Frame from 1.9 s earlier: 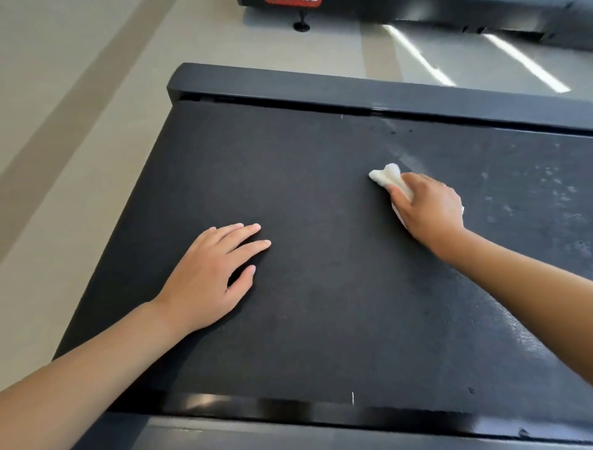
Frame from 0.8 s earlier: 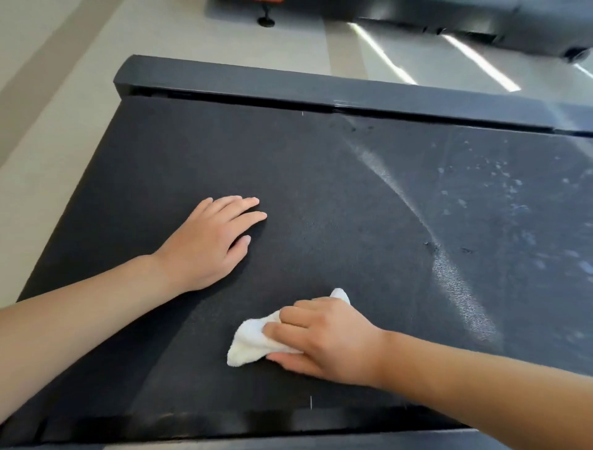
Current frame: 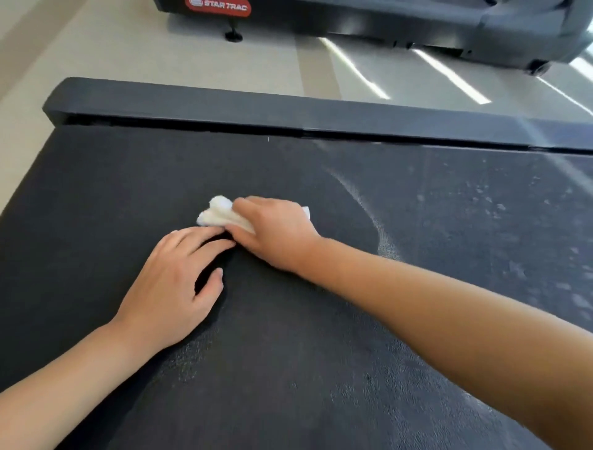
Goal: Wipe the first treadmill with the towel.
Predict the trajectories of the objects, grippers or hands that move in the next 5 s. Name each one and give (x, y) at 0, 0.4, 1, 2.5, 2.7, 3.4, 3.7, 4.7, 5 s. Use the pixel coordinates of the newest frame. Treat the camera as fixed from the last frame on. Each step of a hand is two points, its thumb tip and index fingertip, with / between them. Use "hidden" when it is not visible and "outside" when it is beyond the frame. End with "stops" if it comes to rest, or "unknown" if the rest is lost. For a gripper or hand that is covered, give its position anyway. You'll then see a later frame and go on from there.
white towel: (232, 216) (341, 139) (359, 167) (440, 237) (340, 374) (221, 389) (197, 376) (185, 196) outside
left hand: (219, 271)/(232, 245) (218, 271)/(231, 247) (216, 270)/(229, 248) (286, 341)/(297, 307) (287, 341)/(297, 306) (174, 379)/(198, 333) (111, 410)/(146, 359) outside/(27, 326) outside
right hand: (232, 222)/(246, 218) (342, 138)/(349, 147) (353, 169)/(368, 177) (432, 238)/(450, 243) (343, 391)/(354, 379) (225, 412)/(246, 390) (187, 402)/(205, 370) (169, 190)/(198, 196) outside

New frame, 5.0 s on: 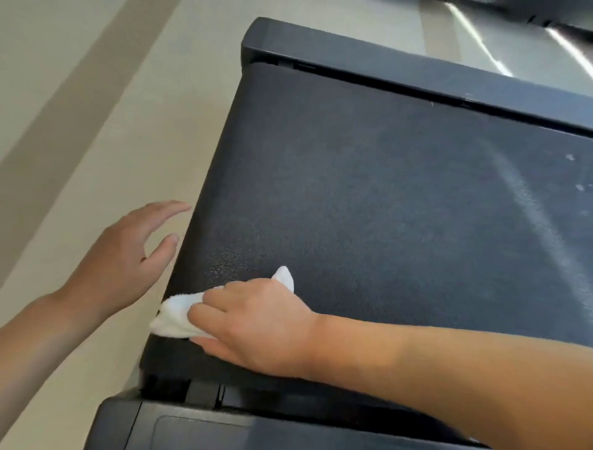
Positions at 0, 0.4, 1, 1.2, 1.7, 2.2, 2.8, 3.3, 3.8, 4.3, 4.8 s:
white towel: (191, 314) (269, 118) (333, 126) (318, 244) (536, 162) (528, 183) (441, 156) (442, 328) (589, 227) outside (499, 314)
left hand: (175, 232)/(191, 207) (165, 240)/(182, 214) (218, 235)/(231, 209) (258, 246)/(271, 223) (397, 222)/(393, 201) (397, 221)/(401, 197) (393, 221)/(396, 201) (397, 221)/(401, 203) (469, 246)/(475, 233) (464, 249)/(473, 233) (476, 262)/(475, 236)
right hand: (202, 332)/(214, 314) (263, 116)/(279, 126) (328, 126)/(347, 131) (322, 253)/(333, 244) (530, 155)/(539, 165) (530, 182)/(530, 183) (442, 158)/(452, 160) (453, 342)/(457, 330) (581, 233)/outside outside (511, 323)/(504, 311)

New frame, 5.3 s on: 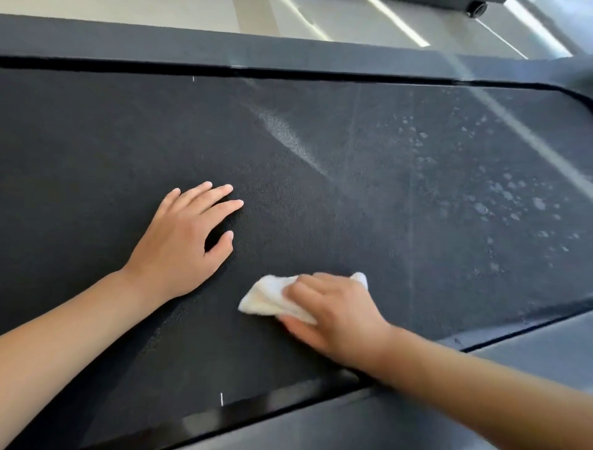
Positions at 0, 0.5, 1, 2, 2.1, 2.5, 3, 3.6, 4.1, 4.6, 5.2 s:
white towel: (283, 299) (404, 235) (329, 283) (317, 79) (253, 86) (360, 95) (296, 244) (310, 262) (272, 293) (378, 170) (425, 155)
left hand: (229, 233)/(238, 205) (230, 234)/(238, 205) (232, 232)/(237, 204) (253, 178)/(259, 159) (248, 182)/(258, 161) (236, 194)/(248, 172) (233, 192)/(242, 174) (276, 213)/(284, 193) stops
right hand: (286, 306)/(302, 301) (402, 243)/(414, 240) (331, 296)/(338, 280) (315, 78)/(321, 82) (248, 87)/(259, 88) (348, 91)/(364, 99) (300, 257)/(307, 250) (315, 273)/(319, 261) (278, 308)/(288, 296) (374, 174)/(387, 179) (420, 157)/(432, 164)

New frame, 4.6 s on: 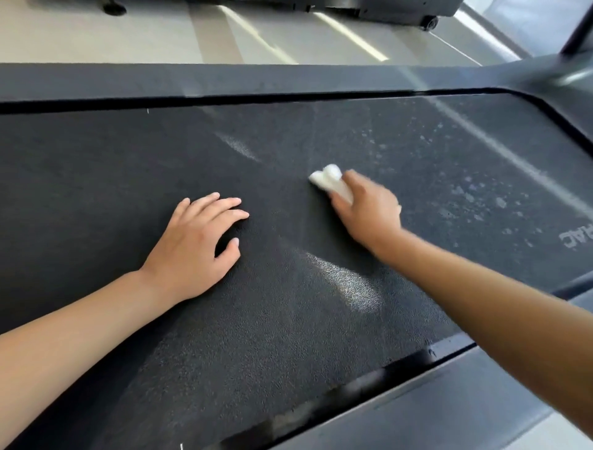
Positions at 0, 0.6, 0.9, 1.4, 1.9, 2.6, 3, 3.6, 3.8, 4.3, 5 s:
white towel: (337, 186) (383, 167) (263, 325) (280, 130) (210, 151) (255, 245) (115, 135) (59, 202) (144, 165) (14, 386) (230, 116)
left hand: (235, 241)/(243, 219) (235, 240)/(243, 220) (235, 239)/(242, 219) (206, 221)/(211, 199) (199, 220)/(198, 208) (109, 268)/(146, 248) outside outside outside outside/(22, 275) (188, 247)/(189, 219)
right hand: (334, 191)/(347, 194) (378, 169)/(391, 174) (268, 339)/(280, 328) (278, 131)/(290, 134) (211, 154)/(222, 149) (254, 257)/(265, 249) (108, 138)/(131, 138) (57, 211)/(80, 202) (140, 170)/(161, 168) (40, 394)/(46, 370) (228, 118)/(239, 117)

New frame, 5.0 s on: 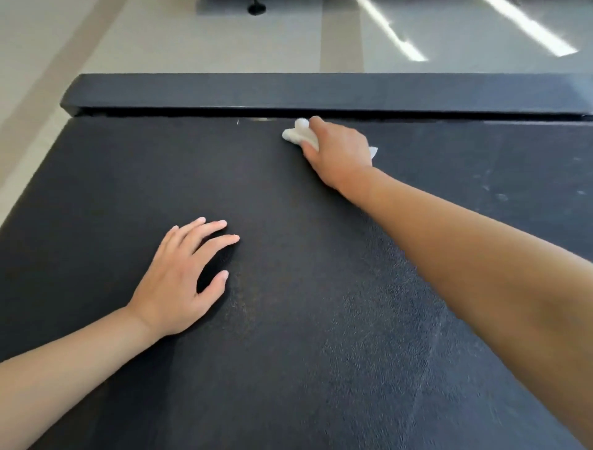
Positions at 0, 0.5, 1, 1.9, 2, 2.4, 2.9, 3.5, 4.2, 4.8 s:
white towel: (307, 136) (325, 362) (230, 265) (229, 202) (226, 201) (48, 277) (34, 381) (9, 426) (350, 323) (435, 133)
left hand: (223, 272)/(234, 241) (207, 264)/(213, 236) (195, 258)/(209, 235) (169, 283)/(180, 255) (146, 306)/(158, 273) (3, 379)/(15, 338) outside outside (273, 285)/(280, 252) (284, 278)/(293, 246)
right hand: (305, 138)/(317, 137) (335, 375)/(333, 359) (233, 274)/(249, 268) (227, 207)/(241, 198) (226, 207)/(240, 199) (58, 278)/(62, 268) (33, 396)/(63, 370) (20, 438)/(37, 419) (352, 340)/(371, 334) (428, 130)/(442, 133)

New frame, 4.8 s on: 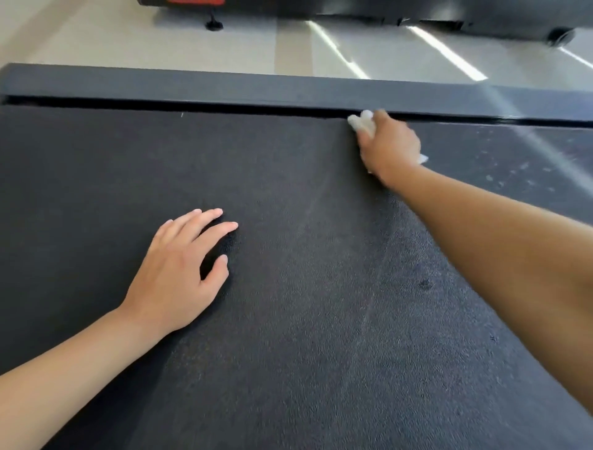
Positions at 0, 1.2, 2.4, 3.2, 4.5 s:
white towel: (367, 126) (293, 152) (338, 417) (346, 327) (321, 201)
left hand: (222, 258)/(233, 228) (221, 257)/(231, 228) (320, 314)/(331, 277) (304, 265)/(309, 238) (283, 268)/(288, 250)
right hand: (360, 122)/(374, 127) (293, 156)/(308, 155) (350, 437)/(357, 415) (350, 347)/(356, 329) (318, 208)/(331, 201)

